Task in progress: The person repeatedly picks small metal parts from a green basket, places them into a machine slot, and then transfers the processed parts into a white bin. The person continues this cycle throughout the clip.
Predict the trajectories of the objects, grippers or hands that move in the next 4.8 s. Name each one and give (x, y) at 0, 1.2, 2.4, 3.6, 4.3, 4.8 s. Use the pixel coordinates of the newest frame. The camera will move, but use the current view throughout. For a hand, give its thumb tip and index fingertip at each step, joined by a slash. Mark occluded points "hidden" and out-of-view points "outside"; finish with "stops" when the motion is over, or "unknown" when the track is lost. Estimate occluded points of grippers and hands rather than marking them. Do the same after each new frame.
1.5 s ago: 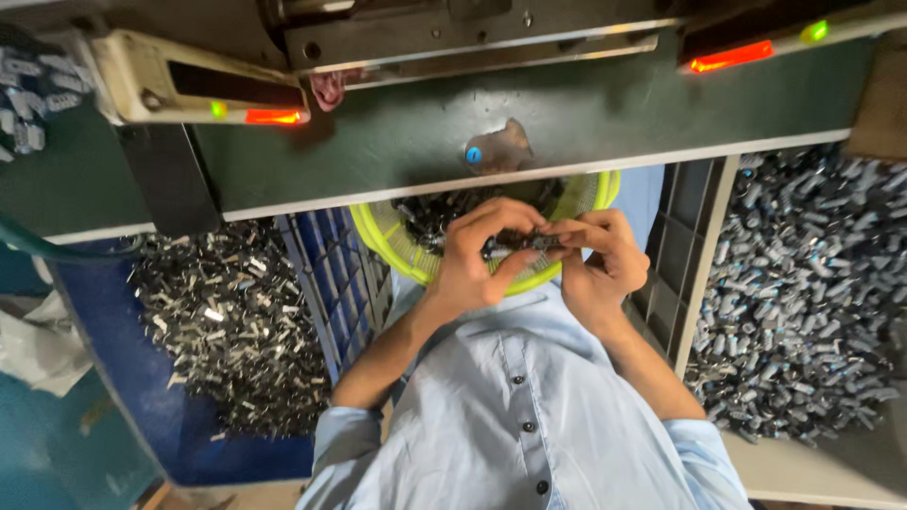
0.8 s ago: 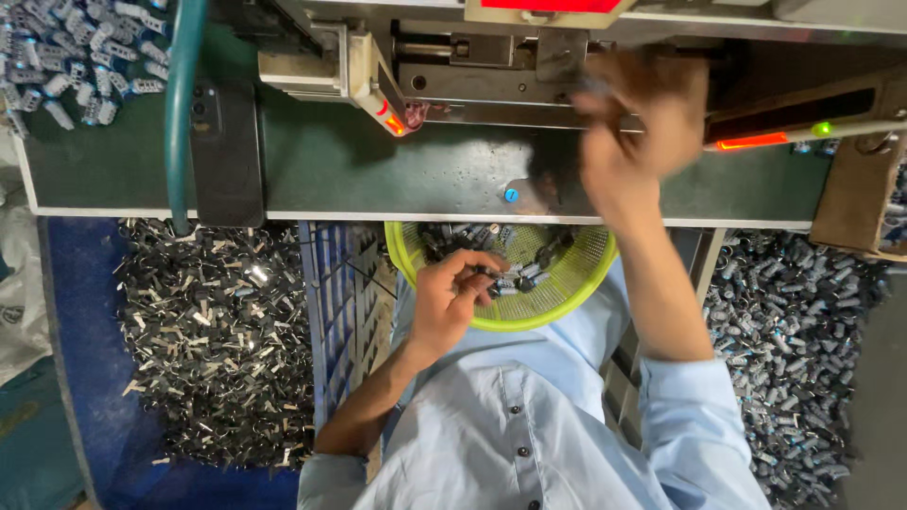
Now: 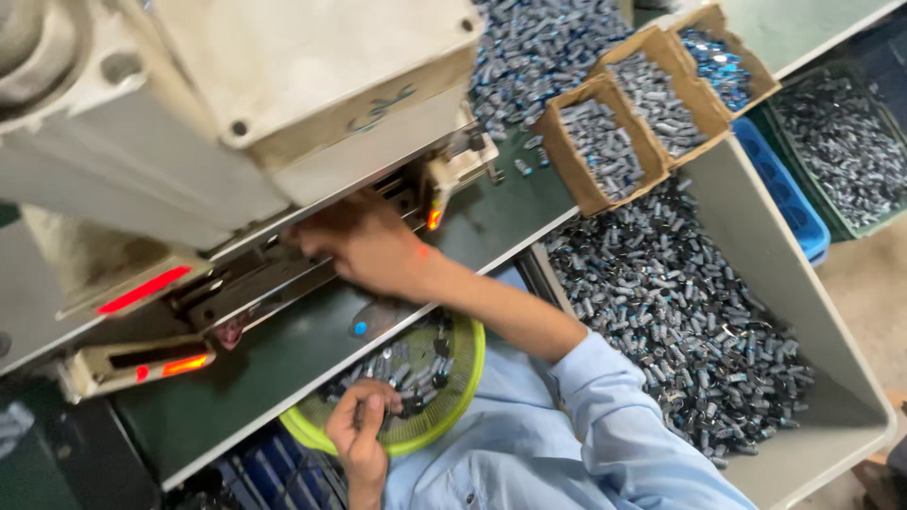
small metal part with blue tip: hidden (425, 339) (295, 229) hidden hidden hidden
left hand: (376, 399)/(387, 402) (354, 494)/(342, 493) (417, 337)/(415, 325) (436, 383)/(428, 376) (428, 388)/(421, 380) (402, 435)/(396, 432)
right hand: (335, 259)/(305, 248) (423, 344)/(435, 326) (487, 311)/(474, 317) (449, 397)/(436, 365) (447, 373)/(456, 353) (441, 361)/(451, 348)

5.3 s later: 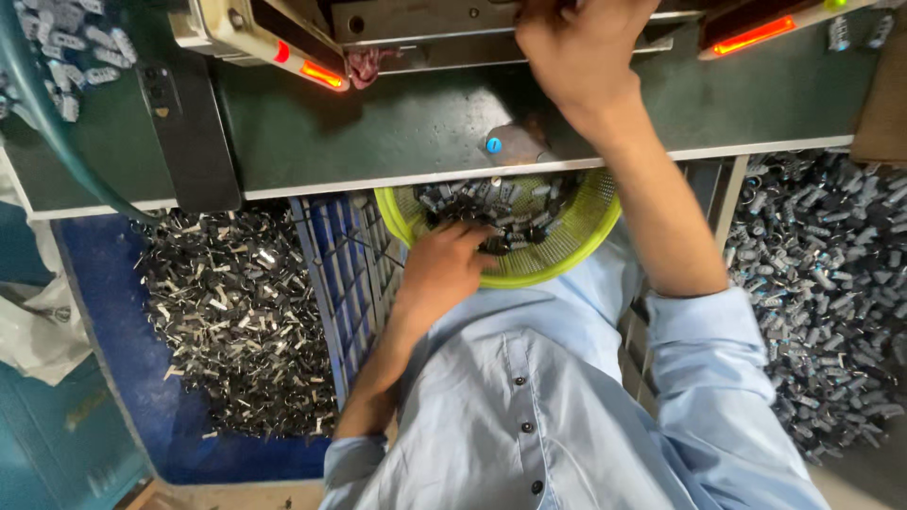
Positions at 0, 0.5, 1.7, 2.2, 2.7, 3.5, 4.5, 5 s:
small metal part with blue tip: hidden hidden hidden hidden hidden (541, 252) (575, 19) hidden
left hand: (493, 260)/(493, 232) (512, 185)/(524, 158) (510, 270)/(517, 255) (514, 247)/(507, 239) (538, 234)/(542, 216) (541, 258)/(532, 240) outside outside

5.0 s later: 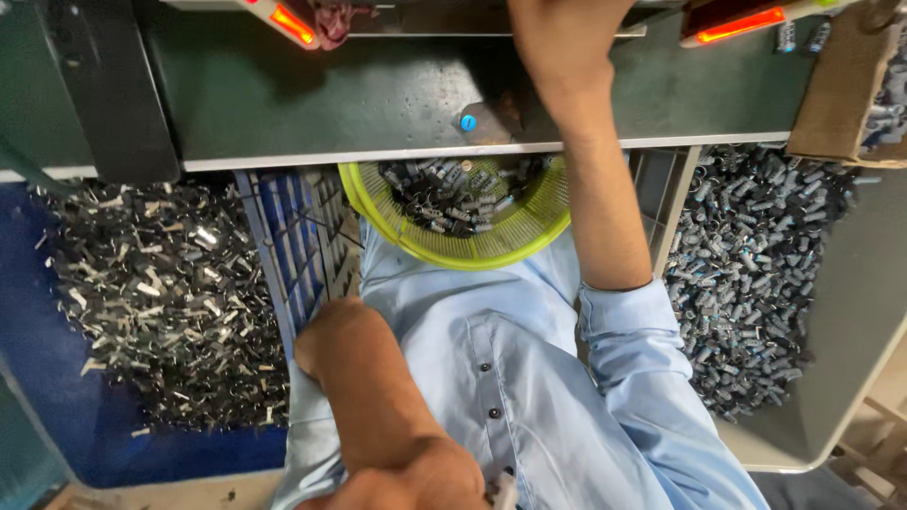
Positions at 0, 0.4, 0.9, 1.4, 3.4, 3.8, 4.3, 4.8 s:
small metal part with blue tip: (503, 489) (494, 476) (453, 240) (497, 216) hidden hidden hidden hidden
small metal part with blue tip: hidden hidden hidden hidden hidden hidden (500, 231) (518, 227)
left hand: outside outside (467, 242)/(461, 227) (479, 232)/(474, 210) (514, 201)/(503, 198) (485, 240)/(488, 223) (464, 252)/(491, 230) (503, 241)/(495, 227)

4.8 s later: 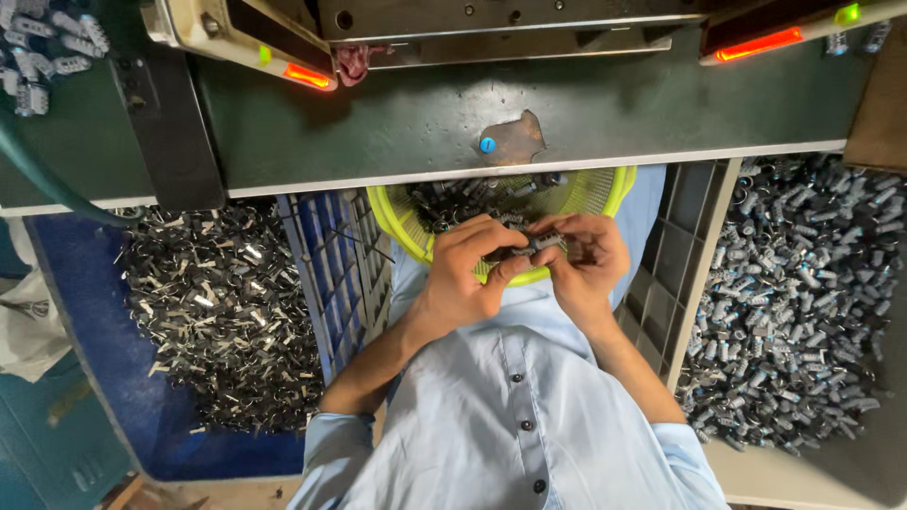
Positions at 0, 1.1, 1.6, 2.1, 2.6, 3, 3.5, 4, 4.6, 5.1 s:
small metal part with blue tip: hidden hidden (504, 241) (529, 226) (492, 213) (588, 240) (763, 213) outside hidden hidden
small metal part with blue tip: hidden hidden hidden hidden hidden hidden (508, 226) (505, 253) (526, 244) (550, 219)
left hand: (527, 259)/(519, 245) (456, 256)/(465, 266) (495, 246)/(487, 231) (439, 299)/(441, 291) (489, 247)/(470, 246) (528, 222)/(537, 201) (500, 229)/(505, 215) (503, 267)/(504, 247) (520, 252)/(517, 228) (488, 280)/(501, 263)
right hand: (540, 244)/(565, 229) (574, 5)/(556, 9) (524, 244)/(529, 235) (531, 215)/(546, 206) (501, 206)/(546, 198) (587, 243)/(608, 246) (776, 211)/(800, 244) outside (550, 240)/(550, 232) (548, 224)/(565, 210)

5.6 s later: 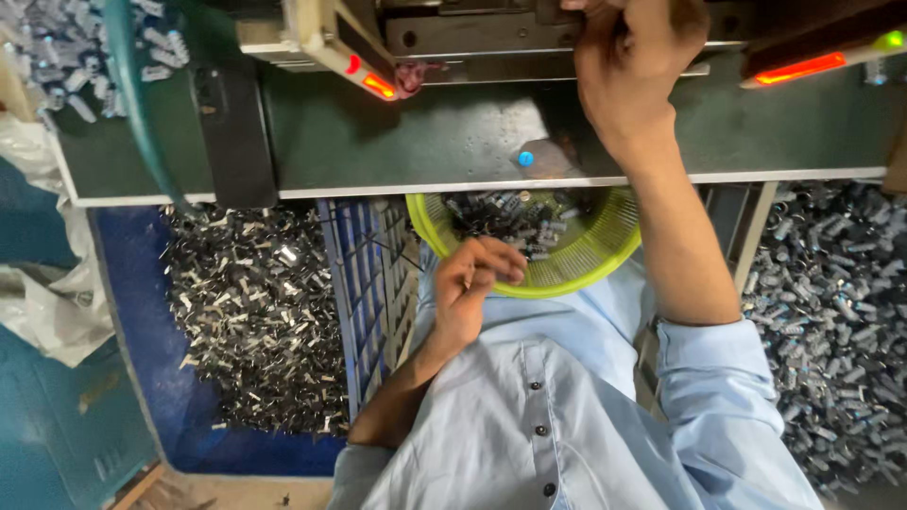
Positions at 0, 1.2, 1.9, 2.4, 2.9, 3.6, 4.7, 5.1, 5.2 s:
green plastic basket: (524, 237) (524, 237) (524, 237) (524, 237) (524, 237) (543, 228) stops
small metal part with blue tip: hidden (548, 240) (530, 249) hidden hidden hidden hidden hidden hidden
small metal part with blue tip: hidden hidden hidden hidden hidden hidden (610, 224) (598, 190) (593, 190)
left hand: (492, 269)/(496, 273) (525, 259)/(518, 250) (523, 256)/(531, 230) (511, 223)/(495, 192) (565, 208)/(566, 159) (558, 280)/(546, 257) (600, 248)/(599, 214) (568, 217)/(565, 206) (566, 211)/(562, 203)

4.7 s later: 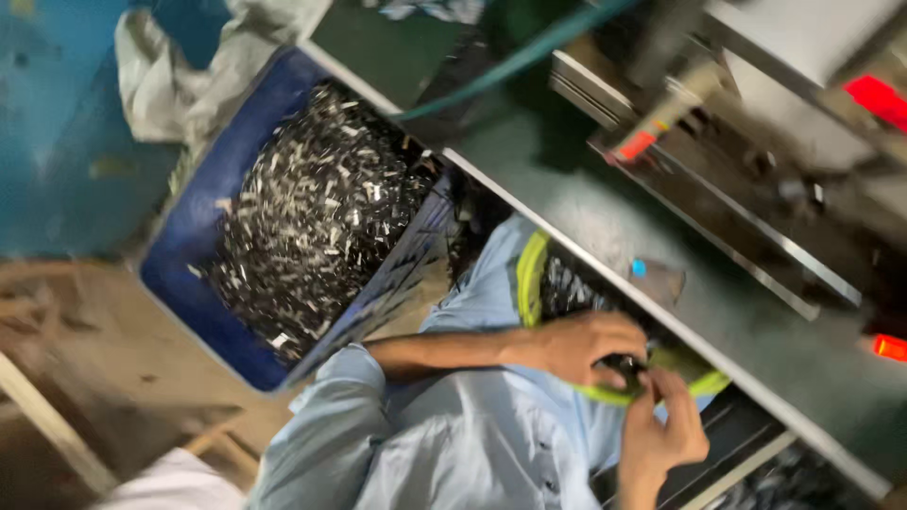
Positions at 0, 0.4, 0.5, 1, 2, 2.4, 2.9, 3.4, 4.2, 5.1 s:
small metal part with blue tip: (632, 370) (642, 338) (639, 335) (739, 286) (763, 202) (763, 202) hidden hidden hidden hidden
small metal part with blue tip: hidden hidden hidden (582, 311) (600, 337) (645, 345) hidden hidden hidden hidden
small metal part with blue tip: hidden hidden hidden hidden hidden hidden hidden (577, 342) (710, 329) hidden
small metal part with blue tip: hidden hidden hidden hidden hidden hidden hidden hidden (563, 312) (574, 332)
left hand: (615, 381)/(635, 355) (611, 338)/(616, 328) (614, 333)/(616, 324) (579, 314)/(590, 312) (584, 335)/(589, 317) (575, 339)/(572, 335) (562, 327)/(538, 335) (567, 343)/(572, 323) (552, 315)/(562, 301) (551, 331)/(535, 333)
right hand: (648, 379)/(654, 370) (636, 340)/(656, 332) (633, 337)/(658, 333) (760, 293)/(775, 291) (608, 349)/(618, 349) (644, 336)/(665, 353) (803, 210)/(794, 194) (588, 349)/(590, 344) (708, 323)/(744, 336) (581, 339)/(590, 323)

